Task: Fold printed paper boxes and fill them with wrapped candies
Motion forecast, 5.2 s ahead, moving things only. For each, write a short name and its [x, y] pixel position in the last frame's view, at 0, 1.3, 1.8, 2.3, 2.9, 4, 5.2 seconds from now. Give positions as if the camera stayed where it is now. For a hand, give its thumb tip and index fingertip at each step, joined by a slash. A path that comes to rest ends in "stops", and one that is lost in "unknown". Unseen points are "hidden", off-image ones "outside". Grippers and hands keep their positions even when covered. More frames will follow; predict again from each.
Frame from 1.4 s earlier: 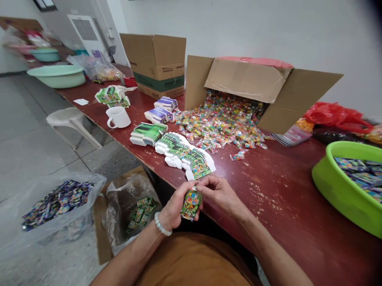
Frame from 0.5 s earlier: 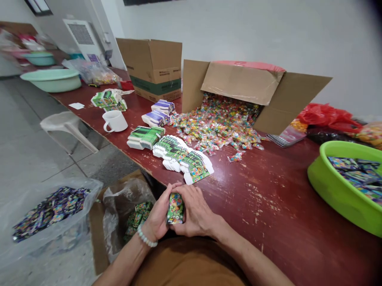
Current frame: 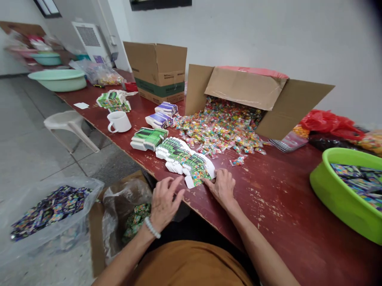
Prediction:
green printed paper box: [200, 175] [197, 196] [198, 205] [202, 214] [200, 201] [200, 209] [196, 208]
left hand: [181, 190]/[181, 177] [214, 203]/[213, 208] [216, 223]/[211, 218] [216, 239]/[211, 223] [219, 217]/[211, 211] [202, 189]/[199, 194] [197, 184]/[208, 181]
right hand: [204, 177]/[214, 174] [209, 188]/[207, 172] [213, 205]/[205, 203] [222, 227]/[198, 191] [211, 202]/[209, 174] [206, 187]/[210, 193] [203, 187]/[203, 195]

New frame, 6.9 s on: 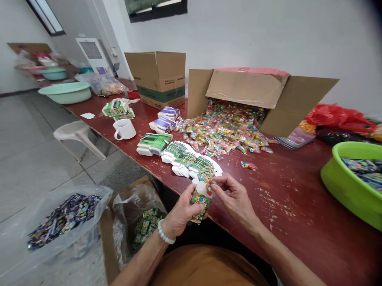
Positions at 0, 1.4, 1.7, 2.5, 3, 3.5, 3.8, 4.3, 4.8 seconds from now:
green printed paper box: [199, 205] [200, 209] [203, 212] [199, 213] [199, 213] [198, 212] [195, 212] [189, 211] hidden
left hand: [211, 207]/[208, 191] [200, 187]/[208, 186] [204, 193]/[211, 191] [196, 189]/[209, 187] [200, 187]/[210, 188] [202, 189]/[210, 190] [196, 192]/[202, 185] [188, 188]/[197, 186] [173, 195]/[170, 183]
right hand: [213, 185]/[211, 183] [208, 194]/[202, 195] [210, 188]/[208, 196] [203, 202]/[201, 204] [202, 197]/[203, 201] [202, 196]/[201, 199] [199, 208]/[195, 196] [186, 229]/[182, 194] [213, 181]/[222, 176]

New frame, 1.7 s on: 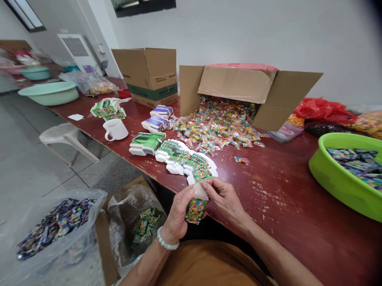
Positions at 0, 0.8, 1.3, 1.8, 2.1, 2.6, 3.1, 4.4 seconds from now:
green printed paper box: [196, 208] [193, 209] [193, 209] [192, 208] [189, 209] [184, 208] hidden hidden
green printed paper box: [202, 172] [202, 172] [202, 172] [202, 172] [202, 172] [202, 172] [202, 172] [194, 201]
left hand: [197, 189]/[204, 187] [190, 186]/[202, 183] [194, 184]/[204, 184] [195, 186]/[204, 187] [190, 189]/[196, 182] [182, 185]/[191, 184] [168, 193]/[165, 182] [211, 205]/[212, 202]
right hand: [203, 184]/[202, 192] [196, 198]/[195, 200] [196, 194]/[197, 197] [196, 193]/[195, 196] [193, 204]/[189, 193] [182, 226]/[176, 192] [208, 177]/[217, 172] [202, 196]/[199, 182]

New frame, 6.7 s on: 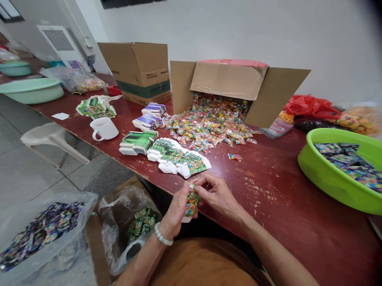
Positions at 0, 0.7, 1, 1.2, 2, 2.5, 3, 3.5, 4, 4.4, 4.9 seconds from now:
green printed paper box: [192, 203] [191, 211] [189, 227] [168, 243] [189, 200] [187, 206] [185, 209] [185, 205] [182, 203] hidden hidden
colorful wrapped candy: [235, 157] [235, 157] [232, 155] [235, 158] [194, 187] hidden hidden hidden hidden hidden hidden
left hand: [188, 182]/[201, 190] [192, 190]/[197, 187] [189, 213]/[189, 211] [172, 248]/[176, 233] [198, 203]/[197, 190] [186, 186]/[198, 187] [182, 183]/[194, 186] [184, 183]/[193, 179] [180, 185]/[186, 182] [147, 196]/[141, 189] [174, 180]/[172, 168]
right hand: [196, 188]/[196, 191] [197, 193]/[190, 193] [232, 158]/[228, 154] [237, 157]/[232, 156] [201, 180]/[197, 172] [193, 188]/[193, 181] [189, 194]/[186, 196] [187, 189]/[188, 193] [185, 218]/[178, 190] [201, 168]/[208, 158] [209, 162]/[211, 167]

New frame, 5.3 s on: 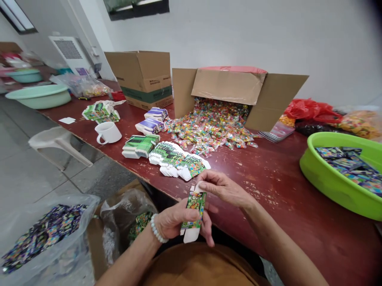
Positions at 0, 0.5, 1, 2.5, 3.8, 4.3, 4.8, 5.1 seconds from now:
green printed paper box: [194, 211] [190, 203] [192, 216] [192, 210] [188, 205] [181, 223] [179, 204] [190, 202]
colorful wrapped candy: hidden hidden hidden hidden hidden hidden [212, 168] [201, 188]
left hand: [200, 212]/[217, 212] [195, 211]/[206, 209] [199, 213]/[212, 218] [191, 191]/[193, 192] [187, 184]/[197, 181] [183, 216]/[180, 215] [186, 205]/[186, 201] [197, 203]/[199, 192]
right hand: [199, 184]/[200, 188] [194, 195]/[197, 172] [200, 205]/[197, 203] [198, 188]/[203, 194] [194, 194]/[196, 201] [206, 153]/[203, 147] [215, 163]/[213, 163] [200, 183]/[199, 182]

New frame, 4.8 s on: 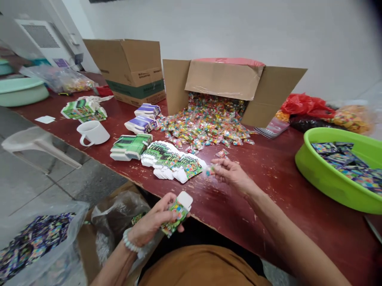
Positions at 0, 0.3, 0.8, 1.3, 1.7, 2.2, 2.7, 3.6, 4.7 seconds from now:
green printed paper box: [175, 216] [188, 213] [188, 215] [189, 219] [186, 221] [186, 220] [183, 214] hidden hidden
green printed paper box: [192, 167] [192, 167] [192, 167] [192, 167] [192, 167] [192, 167] [192, 167] [193, 169] [186, 205]
colorful wrapped candy: [209, 170] [199, 194] hidden hidden hidden hidden hidden hidden hidden
left hand: [183, 214]/[183, 208] [195, 212]/[197, 198] [190, 197]/[195, 197] [192, 199]/[199, 194] [186, 194]/[195, 193] [181, 190]/[197, 186] [180, 190]/[187, 186] [157, 196]/[154, 184] [204, 208]/[205, 209]
right hand: [213, 166]/[211, 164] [198, 189]/[197, 188] [203, 181]/[202, 178] [191, 202]/[192, 194] [194, 200]/[188, 200] [190, 200]/[188, 205] [185, 230]/[178, 198] [203, 164]/[206, 165] [194, 201]/[194, 205]

